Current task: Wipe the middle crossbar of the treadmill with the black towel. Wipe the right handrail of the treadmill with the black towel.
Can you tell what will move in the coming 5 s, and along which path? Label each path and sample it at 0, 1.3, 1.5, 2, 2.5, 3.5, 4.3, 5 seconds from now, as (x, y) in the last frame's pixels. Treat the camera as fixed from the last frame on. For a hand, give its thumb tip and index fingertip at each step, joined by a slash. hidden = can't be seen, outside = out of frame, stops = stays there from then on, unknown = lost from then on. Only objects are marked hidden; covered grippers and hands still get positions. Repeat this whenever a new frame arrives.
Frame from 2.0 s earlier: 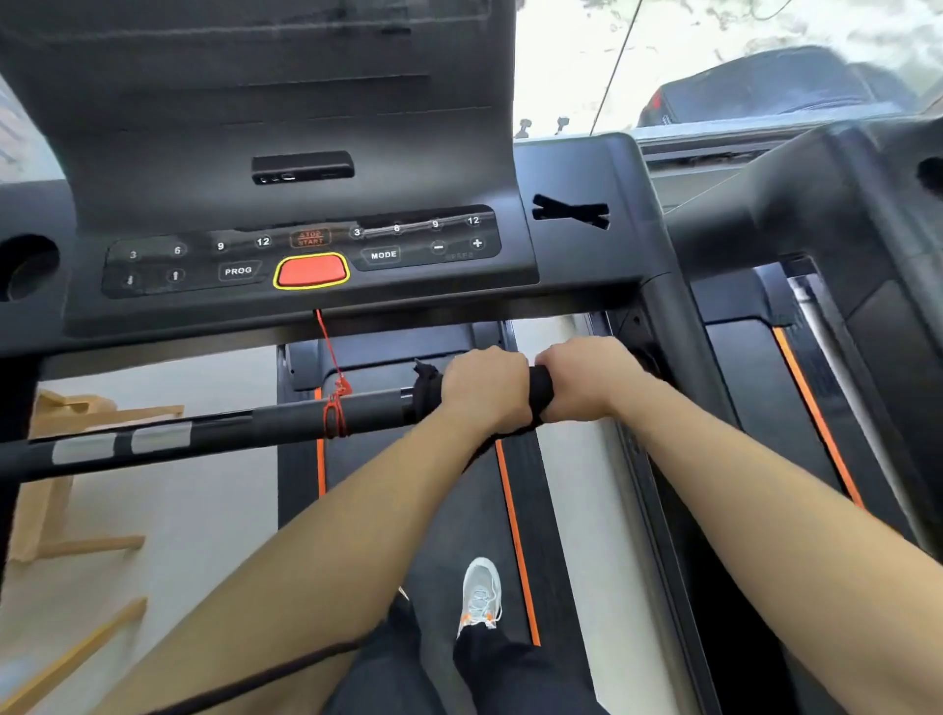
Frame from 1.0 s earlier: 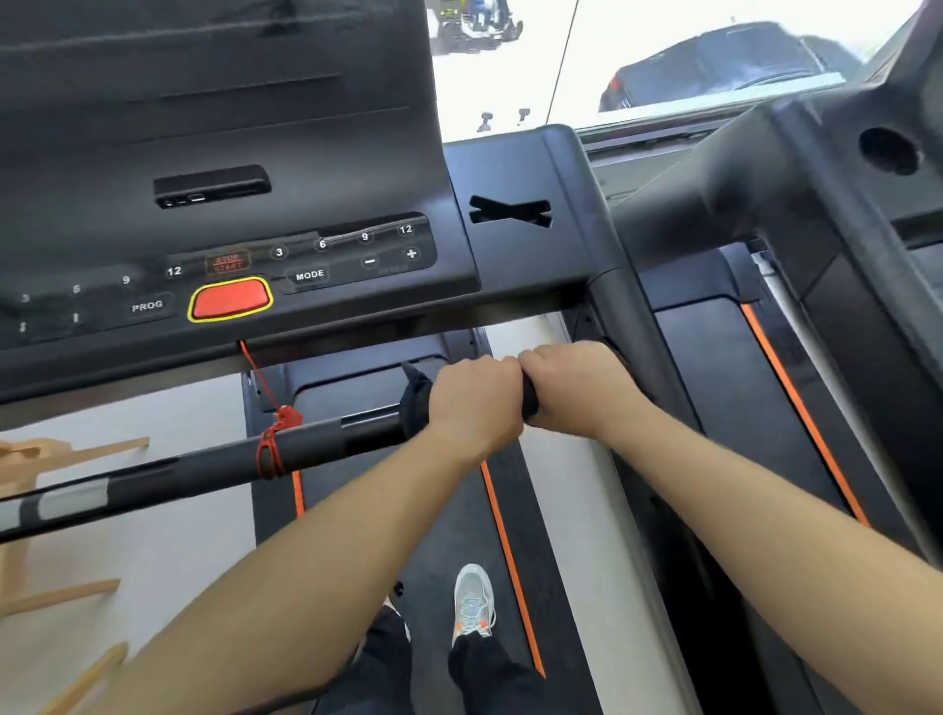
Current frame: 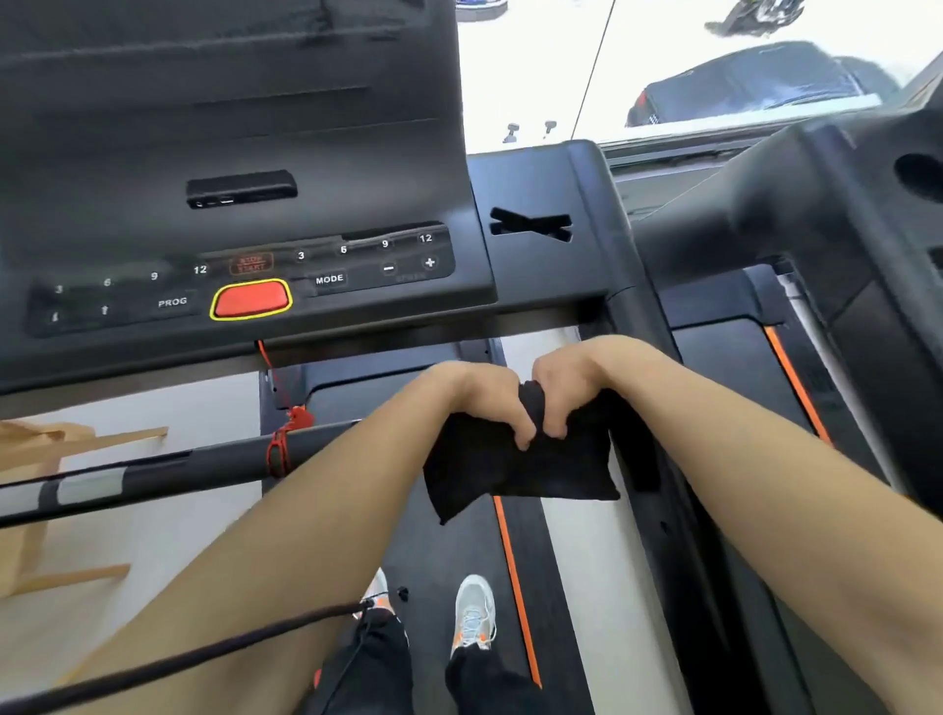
black towel: (522, 457) (502, 435) (522, 417) (594, 229) (550, 185) (568, 204) (594, 229) (627, 298)
left hand: (527, 447)/(518, 431) (465, 401)/(485, 377) (516, 384)/(536, 372) (535, 141)/(558, 119) (568, 167)/(546, 142) (567, 233)/(540, 181) (608, 176)/(582, 128) (675, 346)/(626, 321)
right hand: (558, 435)/(555, 422) (556, 387)/(549, 334) (546, 398)/(529, 344) (661, 161)/(656, 144) (584, 150)/(596, 155) (580, 218)/(612, 181) (616, 167)/(591, 188) (669, 302)/(652, 305)

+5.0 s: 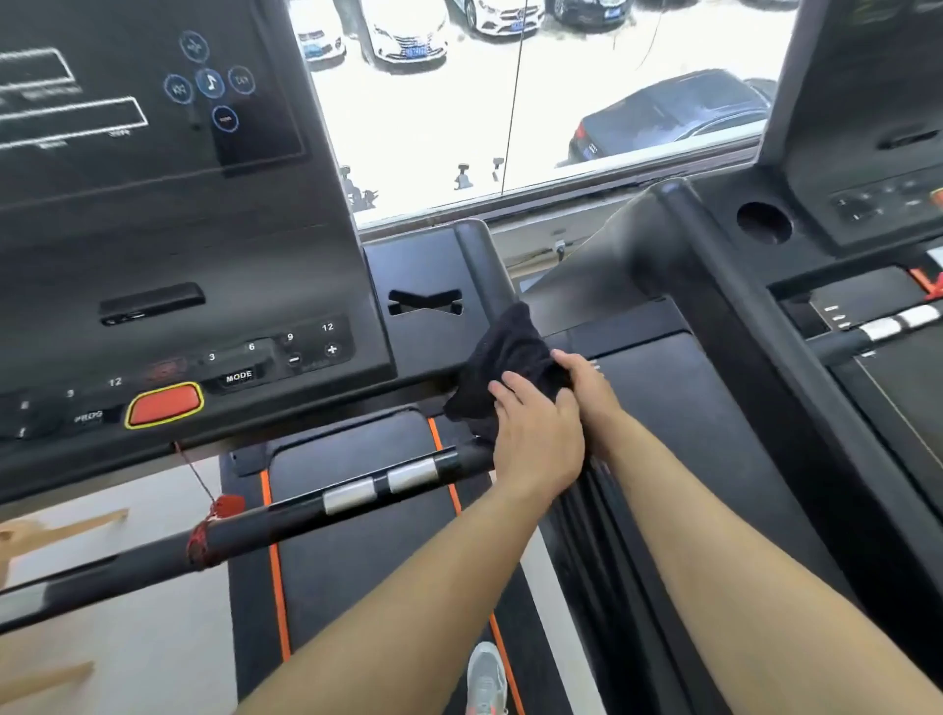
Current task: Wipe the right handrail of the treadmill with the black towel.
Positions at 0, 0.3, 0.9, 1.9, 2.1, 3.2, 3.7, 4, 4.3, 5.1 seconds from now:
black towel: (511, 361) (532, 380) (539, 404) (572, 489) (591, 554) (606, 581) (603, 567) outside outside outside
left hand: (553, 401)/(516, 380) (508, 340)/(505, 379) (515, 356)/(487, 391) (541, 443)/(530, 445) (573, 500)/(550, 504) (576, 501)/(549, 498) (579, 486)/(544, 487) (680, 706)/(619, 662) (662, 665)/(606, 642) outside
right hand: (548, 360)/(532, 366) (540, 357)/(531, 366) (550, 383)/(539, 367) (557, 430)/(544, 438) (584, 488)/(566, 496) (597, 506)/(579, 507) (603, 500)/(582, 491) (694, 709)/(665, 700) (692, 680)/(653, 654) outside

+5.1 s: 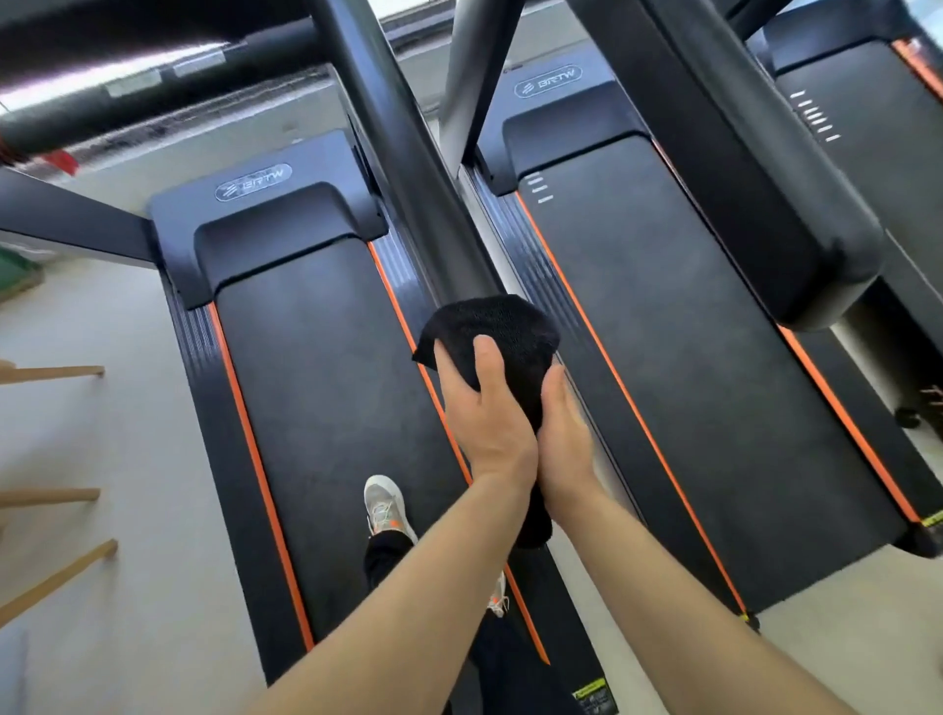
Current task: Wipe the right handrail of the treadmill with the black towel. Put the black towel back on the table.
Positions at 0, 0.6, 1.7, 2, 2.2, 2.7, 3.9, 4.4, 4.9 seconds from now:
black towel: (519, 369) (511, 367) (425, 580) outside outside outside outside outside outside
left hand: (483, 339)/(451, 322) (463, 353)/(461, 348) (383, 547)/(355, 557) outside outside outside outside unknown
right hand: (542, 361)/(509, 355) (527, 347)/(493, 352) (464, 543)/(457, 533) (108, 614)/(107, 641) outside outside outside unknown

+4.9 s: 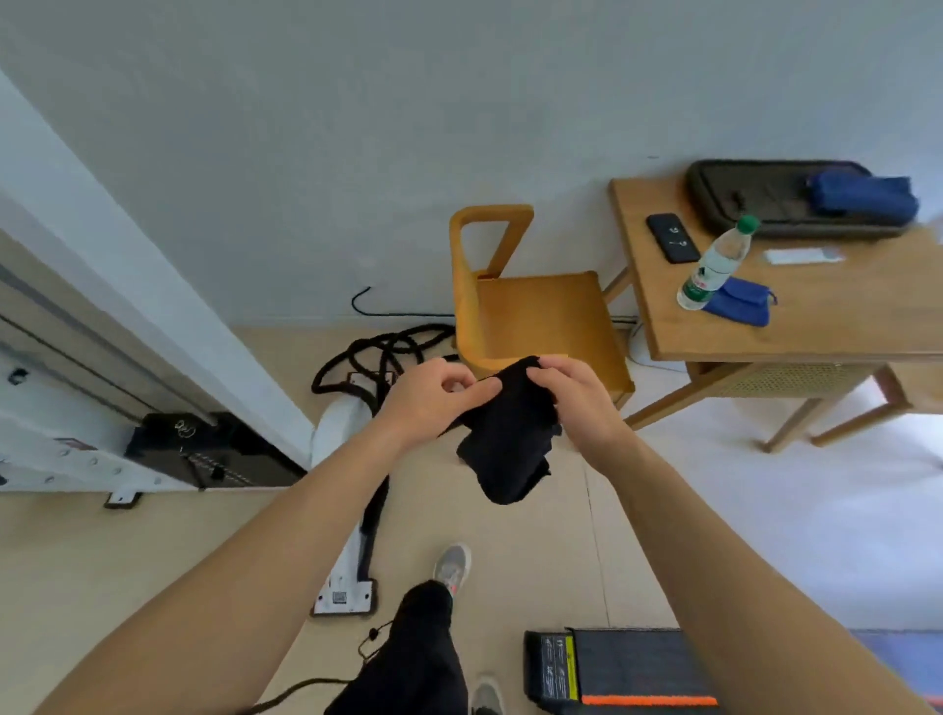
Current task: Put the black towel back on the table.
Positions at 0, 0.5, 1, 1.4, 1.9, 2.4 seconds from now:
black towel: (513, 431) (647, 319) (834, 324) (939, 205) (828, 297) (809, 295)
left hand: (501, 375)/(477, 409) (631, 290)/(620, 284) (832, 263)/(838, 241) (881, 216)/(899, 201) (805, 298)/(805, 294) (792, 293)/(789, 287)
right hand: (534, 371)/(524, 391) (716, 294)/(701, 314) outside/(905, 290) outside (877, 308)/(860, 312) (833, 307)/(826, 294)

